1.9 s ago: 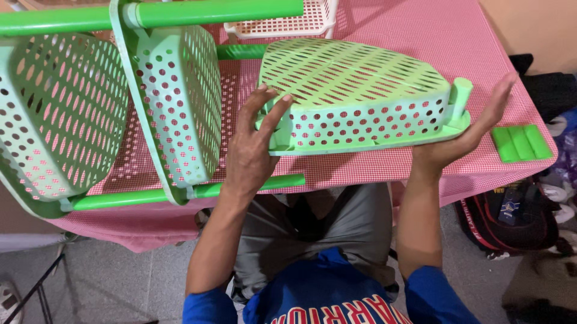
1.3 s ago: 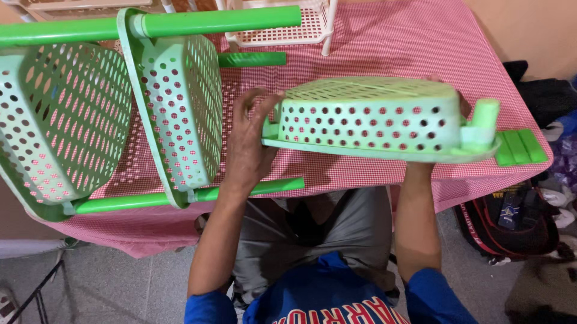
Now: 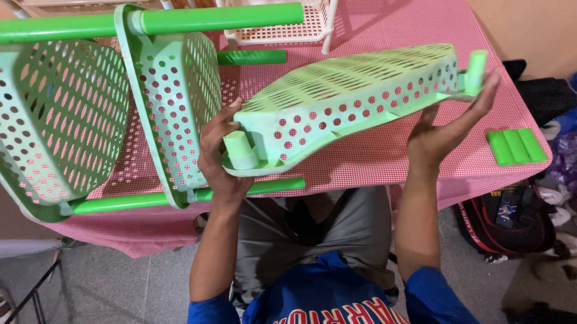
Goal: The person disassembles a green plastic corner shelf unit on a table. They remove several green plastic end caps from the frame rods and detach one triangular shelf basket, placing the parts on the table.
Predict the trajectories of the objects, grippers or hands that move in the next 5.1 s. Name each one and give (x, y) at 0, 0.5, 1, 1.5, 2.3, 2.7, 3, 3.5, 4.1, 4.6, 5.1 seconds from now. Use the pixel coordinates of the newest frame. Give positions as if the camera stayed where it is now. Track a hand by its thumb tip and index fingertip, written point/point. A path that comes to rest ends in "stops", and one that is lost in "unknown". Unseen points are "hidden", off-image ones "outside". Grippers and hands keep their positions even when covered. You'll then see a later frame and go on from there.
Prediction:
green triangular shelf basket: (352, 106) (388, 99) (356, 100) (366, 96) (390, 99) (384, 128) (377, 130) (387, 112) (389, 98) (404, 99) (449, 95)
left hand: (263, 139)/(234, 125) (268, 130)/(245, 99) (284, 120)/(259, 89) (328, 158)/(294, 102) (296, 140)/(303, 123) (286, 133)/(295, 121) (290, 130)/(290, 102) (346, 176)/(344, 134) (319, 163)/(313, 134) (334, 154)/(325, 127) (365, 144)/(357, 113)
right hand: (426, 96)/(492, 88) (434, 107)/(451, 85) (429, 104)/(421, 88) (424, 113)/(428, 91) (411, 162)/(445, 121) (467, 142)/(482, 102) (442, 156)/(456, 136) (358, 149)/(389, 142) (398, 141)/(406, 128) (410, 148)/(417, 136) (439, 149)/(449, 142)

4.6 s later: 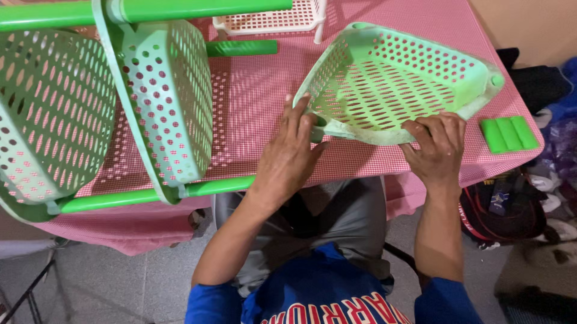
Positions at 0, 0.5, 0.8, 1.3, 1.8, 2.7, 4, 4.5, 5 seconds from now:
green triangular shelf basket: (395, 88) (444, 82) (455, 75) (451, 56) (446, 38) (420, 16) stops
left hand: (325, 146)/(315, 118) (356, 135)/(348, 103) (368, 121)/(358, 95) (367, 79)/(357, 62) (377, 55)/(369, 26) (361, 39)/(361, 24) (363, 36)/(357, 18) (367, 31)/(357, 16) (397, 24)/(379, 3)
right hand: (402, 138)/(408, 125) (430, 138)/(441, 131) (442, 130)/(449, 121) (449, 97)/(447, 88) (450, 73)/(449, 60) (420, 52)/(455, 20) (424, 48)/(477, 26) (443, 57)/(474, 26) (437, 29)/outside

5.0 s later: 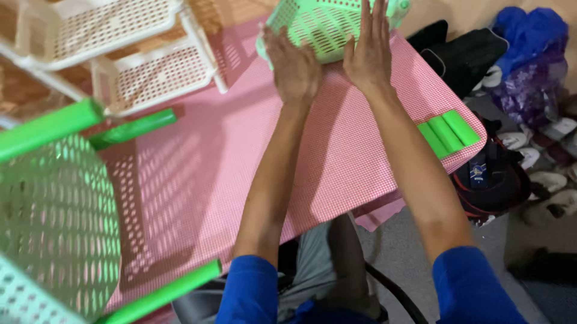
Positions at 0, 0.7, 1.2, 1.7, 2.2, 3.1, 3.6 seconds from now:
left hand: (306, 46)/(281, 30) (349, 202)/(294, 141) outside outside outside/(50, 323) stops
right hand: (351, 37)/outside (200, 225)/(188, 184) outside/(56, 323) (122, 304)/(98, 261) (119, 295)/(137, 262) (121, 299)/(120, 269) (128, 291)/(129, 267)

